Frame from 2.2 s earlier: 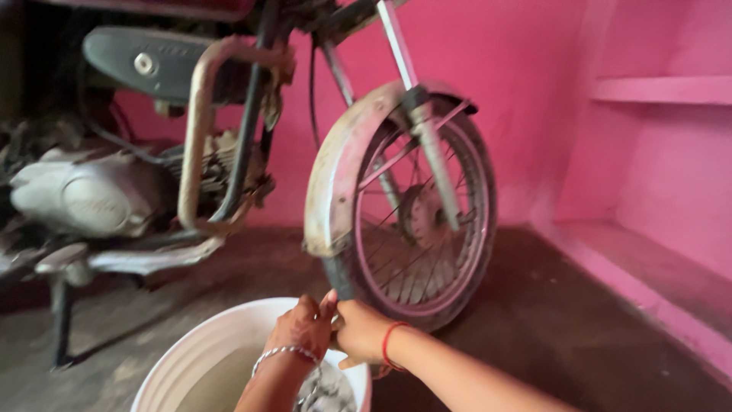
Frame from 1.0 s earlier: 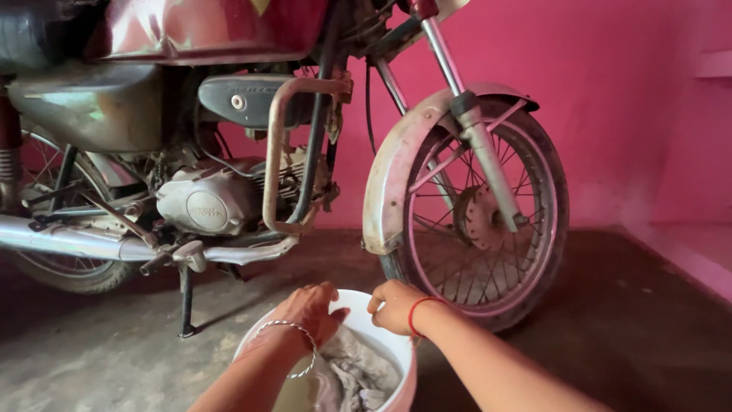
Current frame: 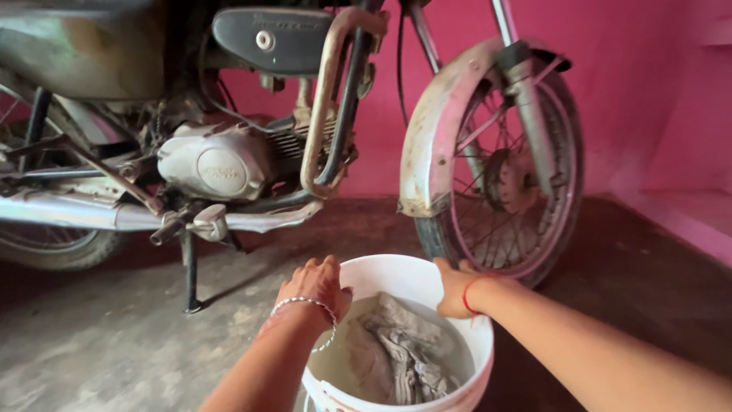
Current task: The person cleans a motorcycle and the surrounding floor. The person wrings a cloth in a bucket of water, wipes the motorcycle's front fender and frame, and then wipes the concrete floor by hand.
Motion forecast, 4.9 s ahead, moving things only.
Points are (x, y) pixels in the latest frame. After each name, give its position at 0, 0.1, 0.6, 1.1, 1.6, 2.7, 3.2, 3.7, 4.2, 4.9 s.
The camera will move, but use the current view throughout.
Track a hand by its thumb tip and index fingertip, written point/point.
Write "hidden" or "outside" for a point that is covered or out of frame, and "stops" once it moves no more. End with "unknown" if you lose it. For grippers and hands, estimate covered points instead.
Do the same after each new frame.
white plastic bucket: (395, 341) (399, 334) (396, 332) (322, 354) (192, 379) (166, 401) stops
grey cleaning cloth: (398, 349) (398, 349) (398, 349) (398, 349) (398, 349) (229, 394) (217, 391) (239, 407) (245, 401) (262, 347)
left hand: (350, 289)/(333, 271) (339, 301)/(326, 277) (318, 304)/(322, 266) (253, 330)/(269, 282) (125, 365)/(145, 308) (209, 411)/(217, 405) (185, 368)/(193, 347) (204, 362)/(213, 355) (209, 360)/(214, 351) (222, 308)/(231, 328)
right hand: (445, 311)/(441, 261) (437, 313)/(437, 250) (449, 280)/(436, 264) (401, 309)/(387, 280) (298, 325)/(289, 288) outside outside/(214, 392) (232, 381)/(240, 366) (245, 369)/(233, 344) (231, 290)/(226, 298)

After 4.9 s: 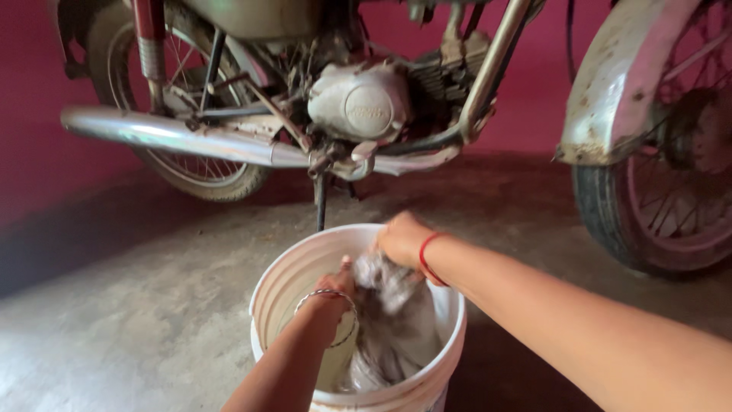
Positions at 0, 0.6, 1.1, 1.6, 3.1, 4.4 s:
grey cleaning cloth: (387, 303) (373, 278) (368, 260) (361, 265) (358, 251) (378, 244)
left hand: (359, 259)/(361, 279) (336, 223)/(343, 246) (330, 205)/(343, 232) (342, 202)/(360, 233) (324, 196)/(337, 216) (359, 194)/(341, 210)
right hand: (376, 242)/(369, 249) (376, 214)/(365, 235) (358, 195)/(334, 238) (360, 206)/(366, 211) (360, 193)/(349, 209) (379, 199)/(372, 208)

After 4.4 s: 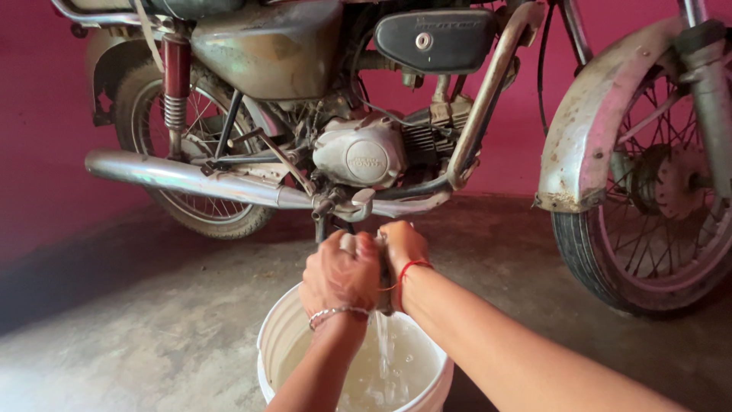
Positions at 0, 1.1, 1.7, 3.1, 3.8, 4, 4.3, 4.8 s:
grey cleaning cloth: (381, 272) (522, 247) (532, 279) (532, 270) (530, 294) (524, 275) (537, 291) (531, 275)
left hand: (365, 231)/(350, 243) (539, 215)/(515, 179) (491, 237)/(517, 215) (505, 162)/(490, 164) (513, 195)/(504, 199) (535, 183)/(531, 182) (525, 181)/(513, 179) (475, 186)/(464, 197)
right hand: (382, 232)/(375, 240) (561, 267)/(575, 204) (580, 262)/(561, 258) (569, 233)/(537, 236) (609, 219)/(670, 211) (584, 178)/(548, 248) (567, 171)/(555, 226) (556, 184)/(544, 201)

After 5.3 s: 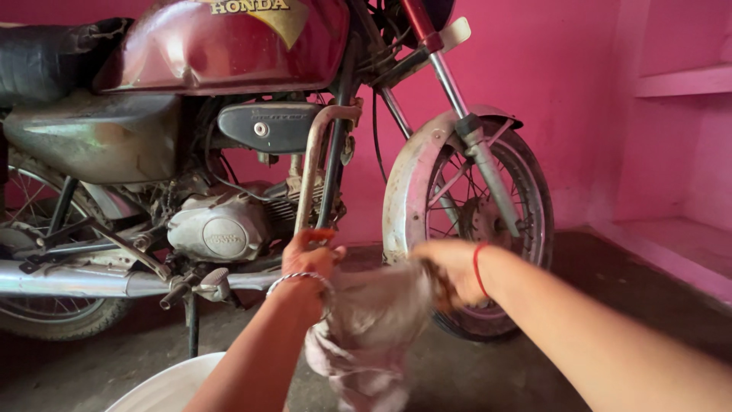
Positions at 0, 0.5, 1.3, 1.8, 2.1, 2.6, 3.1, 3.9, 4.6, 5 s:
grey cleaning cloth: (368, 326) (405, 340) (370, 329) (377, 317) (399, 324) (393, 308) (388, 327) (407, 341) (405, 338) (434, 356)
left hand: (340, 251)/(333, 233) (368, 230)/(352, 191) (348, 256)/(351, 257) (363, 212)/(370, 223) (333, 239)/(336, 241) (333, 222)/(326, 243) (352, 271)/(348, 271) (368, 271)/(356, 231) (356, 272)/(354, 263) (376, 295)/(356, 284)
right hand: (407, 254)/(415, 273) (393, 295)/(400, 324) (372, 263)/(378, 272) (401, 226)/(347, 266) (403, 229)/(394, 257) (406, 218)/(419, 204) (411, 241)/(421, 228) (440, 253)/(436, 265) (434, 249)/(429, 266) (451, 326)/(450, 299)

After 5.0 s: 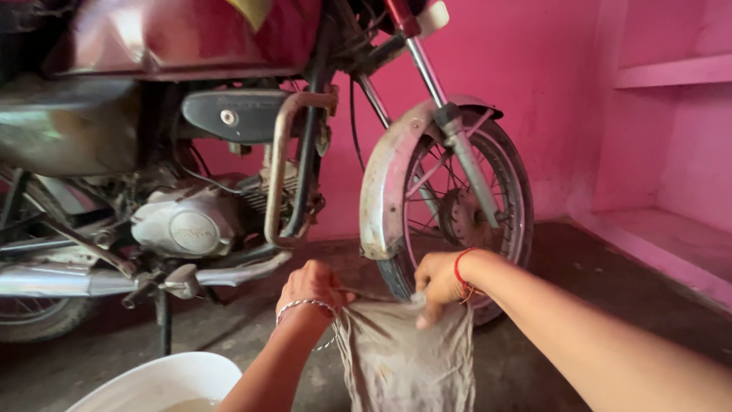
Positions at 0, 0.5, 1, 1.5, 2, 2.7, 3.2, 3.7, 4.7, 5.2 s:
grey cleaning cloth: (407, 355) (442, 314) (471, 386) (465, 383) (493, 353) (379, 341) (448, 332) (357, 323) (407, 299) (339, 308)
left hand: (350, 293)/(329, 282) (396, 281)/(381, 278) (414, 315)/(395, 299) (413, 359)/(399, 344) (374, 363)/(357, 337) (354, 386)/(335, 347) (366, 364)/(333, 332) (367, 368)/(332, 335) (365, 365)/(331, 332) (359, 364)/(326, 331)
right hand: (424, 324)/(425, 296) (453, 286)/(452, 266) (484, 320)/(487, 301) outside/(431, 378) (462, 340)/(464, 317) (355, 345)/(340, 332) (429, 317)/(428, 298) (334, 332)/(324, 316) (389, 295)/(386, 287) (317, 322)/(305, 313)

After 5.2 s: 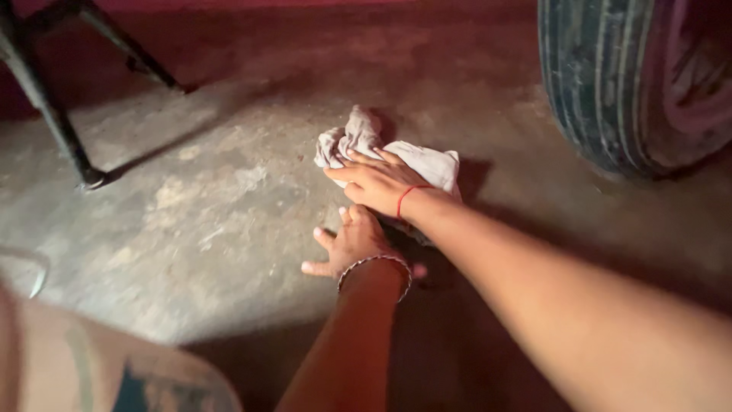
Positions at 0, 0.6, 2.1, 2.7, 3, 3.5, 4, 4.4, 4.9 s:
grey cleaning cloth: (389, 166) (429, 303) (628, 383) outside outside outside outside outside outside
left hand: (419, 278)/(361, 206) (349, 245)/(330, 244) (451, 346)/(424, 321) outside/(499, 410) outside outside/(694, 411) outside outside outside
right hand: (347, 186)/(326, 167) (364, 395)/(319, 363) outside/(527, 397) outside/(695, 408) outside outside outside/(704, 388) (693, 410)/(674, 362) outside

